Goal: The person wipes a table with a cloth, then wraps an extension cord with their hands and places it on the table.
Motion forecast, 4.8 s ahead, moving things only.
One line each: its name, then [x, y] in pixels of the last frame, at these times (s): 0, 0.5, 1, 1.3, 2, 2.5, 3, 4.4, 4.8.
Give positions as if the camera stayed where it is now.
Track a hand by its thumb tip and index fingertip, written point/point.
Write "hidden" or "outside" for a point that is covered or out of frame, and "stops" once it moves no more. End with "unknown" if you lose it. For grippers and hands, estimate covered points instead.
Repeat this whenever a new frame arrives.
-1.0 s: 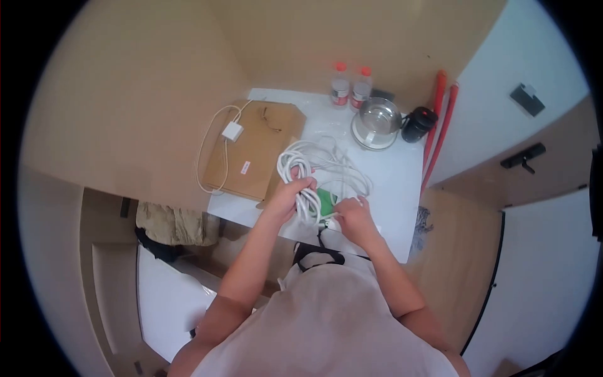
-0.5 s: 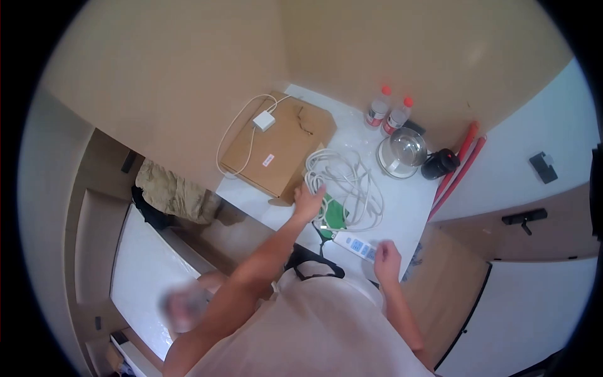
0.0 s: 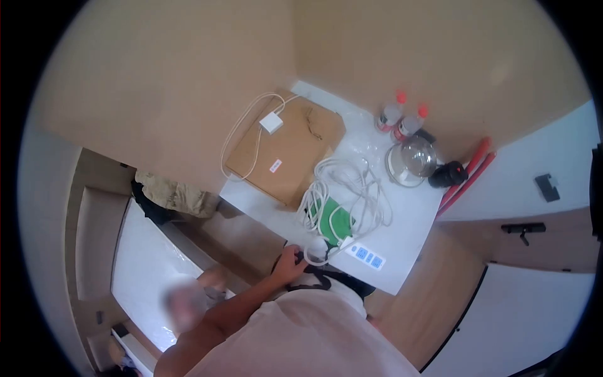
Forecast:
left hand: [307, 260]/[299, 248] [333, 228]/[338, 231] [313, 266]/[313, 262] [330, 284]/[329, 279] [329, 334]/[331, 329] [341, 332]/[342, 330] [363, 327]/[363, 323] [367, 320]/[364, 318] [370, 319]/[365, 315]
right hand: [361, 312]/[363, 312] [356, 311]/[356, 311] [347, 321]/[346, 322] [352, 327]/[351, 326] [329, 327]/[328, 326] [348, 326]/[346, 325] [358, 324]/[356, 323] [352, 311]/[351, 309] [356, 315]/[355, 313]

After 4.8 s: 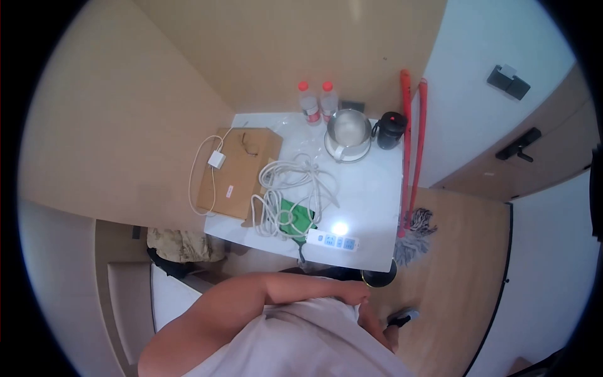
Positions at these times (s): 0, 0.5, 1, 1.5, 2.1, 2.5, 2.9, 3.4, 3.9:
left hand: [365, 302]/[361, 300] [358, 304]/[352, 301] [329, 284]/[330, 282] [286, 264]/[288, 266] [253, 215]/[256, 222] [250, 216]/[247, 221] [247, 216]/[245, 220] [203, 206]/[208, 203] [200, 206]/[205, 203]
right hand: [360, 303]/[360, 301] [369, 319]/[370, 318] [358, 315]/[360, 315] [356, 314]/[358, 314] [327, 295]/[329, 294] [255, 180]/[248, 164] [283, 190]/[275, 186] [253, 186]/[251, 177] [238, 185]/[237, 175]

